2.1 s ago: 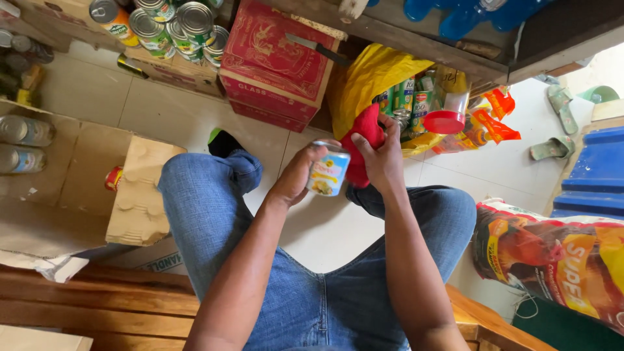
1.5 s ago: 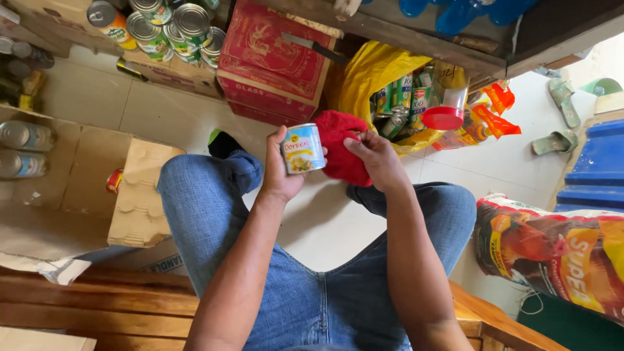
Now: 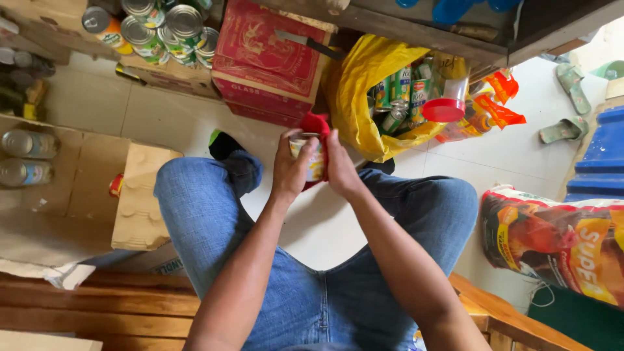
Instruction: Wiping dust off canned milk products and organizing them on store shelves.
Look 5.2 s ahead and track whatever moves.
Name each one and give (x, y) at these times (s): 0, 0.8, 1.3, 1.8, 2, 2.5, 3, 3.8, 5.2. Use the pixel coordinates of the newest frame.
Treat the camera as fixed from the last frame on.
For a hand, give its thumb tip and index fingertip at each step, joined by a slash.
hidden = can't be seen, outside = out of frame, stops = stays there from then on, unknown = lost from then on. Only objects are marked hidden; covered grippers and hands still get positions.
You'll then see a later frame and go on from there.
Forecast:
blue and white Doreen milk can: (306, 158) (294, 149) (296, 156) (300, 154) (303, 157) (299, 149) (301, 152) (309, 159) (320, 168)
red cloth: (317, 141) (348, 146) (340, 157) (315, 151) (316, 154) (306, 166) (312, 169) (334, 183) (333, 167)
left hand: (319, 140)/(306, 131) (272, 130)/(288, 129) (270, 135)/(297, 132) (290, 130)/(288, 131) (284, 130)/(293, 135) (277, 130)/(289, 135) (288, 135)/(294, 139) (297, 139)/(302, 153) (306, 137)/(316, 148)
right hand: (333, 135)/(317, 126) (373, 142)/(365, 126) (337, 143)/(343, 145) (309, 165)/(312, 150) (311, 167)/(308, 148) (306, 177)/(298, 148) (305, 174)/(313, 163) (319, 168)/(326, 166) (321, 158)/(331, 155)

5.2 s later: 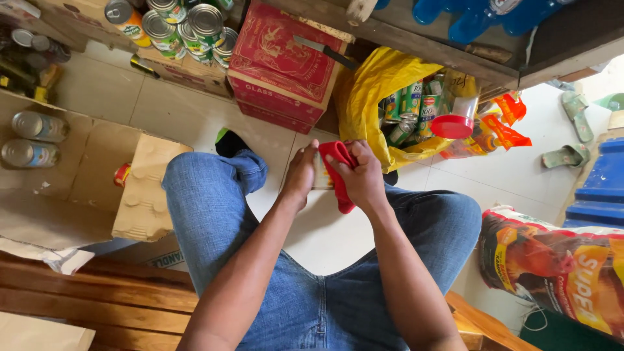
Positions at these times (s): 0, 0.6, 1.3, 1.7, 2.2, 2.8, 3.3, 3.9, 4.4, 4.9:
blue and white Doreen milk can: (323, 171) (317, 161) (315, 155) (309, 157) (313, 158) (305, 156) (319, 163) stops
red cloth: (337, 171) (339, 173) (330, 179) (337, 186) (339, 186) (336, 188) (342, 181) stops
left hand: (313, 139)/(320, 150) (308, 131)/(314, 143) (302, 132)/(309, 145) (296, 129)/(305, 137) (298, 131)/(306, 135) (290, 131)/(296, 137) (309, 136)/(313, 144) (310, 136)/(314, 144) (318, 141)/(321, 150) (313, 139)/(315, 149)
right hand: (326, 161)/(336, 159) (325, 163)/(341, 162) (319, 179)/(326, 165) (321, 179)/(330, 160) (324, 175)/(332, 161) (321, 179)/(326, 164) (330, 163)/(337, 155) (330, 159)/(336, 152) (334, 159)/(341, 153) (330, 162)/(336, 151)

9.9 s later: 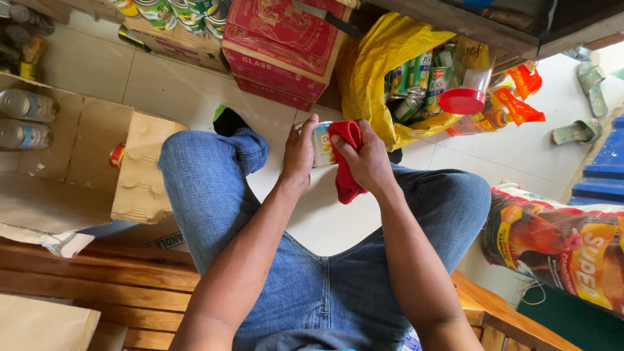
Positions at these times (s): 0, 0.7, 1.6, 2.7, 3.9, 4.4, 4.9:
blue and white Doreen milk can: (324, 144) (358, 75) (342, 84) (336, 71) (343, 70) (336, 61) (336, 51)
red cloth: (346, 159) (382, 103) (368, 66) (359, 74) (368, 66) (362, 68) (364, 71)
left hand: (319, 115)/(317, 122) (356, 37)/(356, 54) (336, 48)/(334, 66) (347, 40)/(345, 60) (357, 40)/(351, 63) (342, 26)/(342, 51) (347, 16)/(345, 45)
right hand: (335, 139)/(340, 128) (374, 65)/(381, 71) (380, 65)/(370, 77) (360, 71)/(357, 57) (375, 42)/(366, 60) (347, 65)/(355, 50) (363, 48)/(362, 59)

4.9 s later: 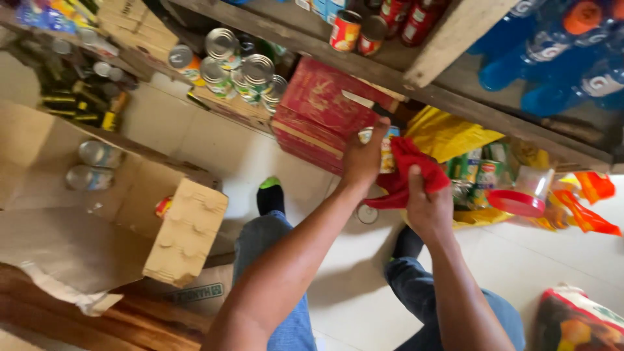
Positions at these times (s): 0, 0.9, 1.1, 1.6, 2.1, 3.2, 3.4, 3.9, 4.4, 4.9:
blue and white Doreen milk can: (382, 149) (410, 157) (409, 158) (408, 161) (407, 159) (386, 146) (398, 162) stops
red cloth: (409, 174) (451, 161) (457, 151) (442, 153) (441, 157) (405, 173) (426, 162) stops
left hand: (398, 122)/(392, 142) (412, 133)/(410, 151) (414, 136)/(410, 153) (412, 141)/(410, 161) (411, 138)/(408, 143) (394, 111)/(380, 130) (412, 126)/(401, 144) (404, 133)/(404, 150) (395, 135)/(398, 151) (407, 134)/(402, 151)
right hand: (411, 153)/(408, 160) (473, 170)/(476, 162) (455, 178)/(466, 161) (437, 161)/(439, 150) (437, 159)/(438, 155) (397, 172)/(408, 166) (417, 159)/(424, 158) (422, 163)/(423, 166) stops

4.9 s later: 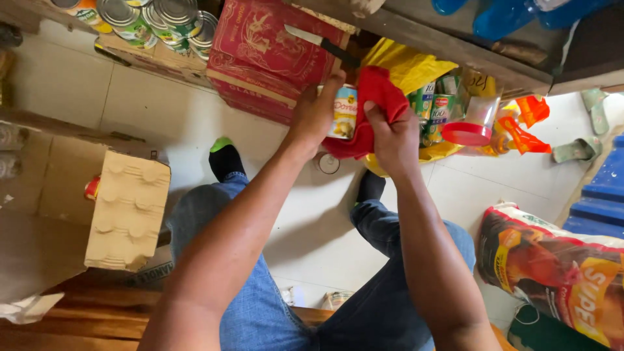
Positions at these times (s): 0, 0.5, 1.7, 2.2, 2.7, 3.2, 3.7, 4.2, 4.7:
blue and white Doreen milk can: (341, 113) (345, 118) (323, 100) (326, 102) (330, 99) (325, 99) (327, 99) (336, 104) (336, 107)
red cloth: (375, 107) (380, 108) (348, 135) (355, 133) (360, 131) (357, 134) (358, 135) (366, 125) (366, 128)
left hand: (348, 73)/(347, 95) (346, 74)/(353, 99) (320, 62)/(323, 83) (323, 62)/(326, 82) (320, 56)/(332, 81) (312, 60)/(326, 78) (312, 64)/(324, 76) (320, 64)/(336, 83) (329, 72)/(334, 90)
right hand: (365, 105)/(365, 111) (371, 108)/(374, 93) (340, 136)/(347, 122) (350, 131)/(354, 120) (354, 128)/(361, 119) (352, 130)/(357, 123) (351, 128)/(352, 125) (362, 120)/(365, 115) (360, 120)/(364, 117)

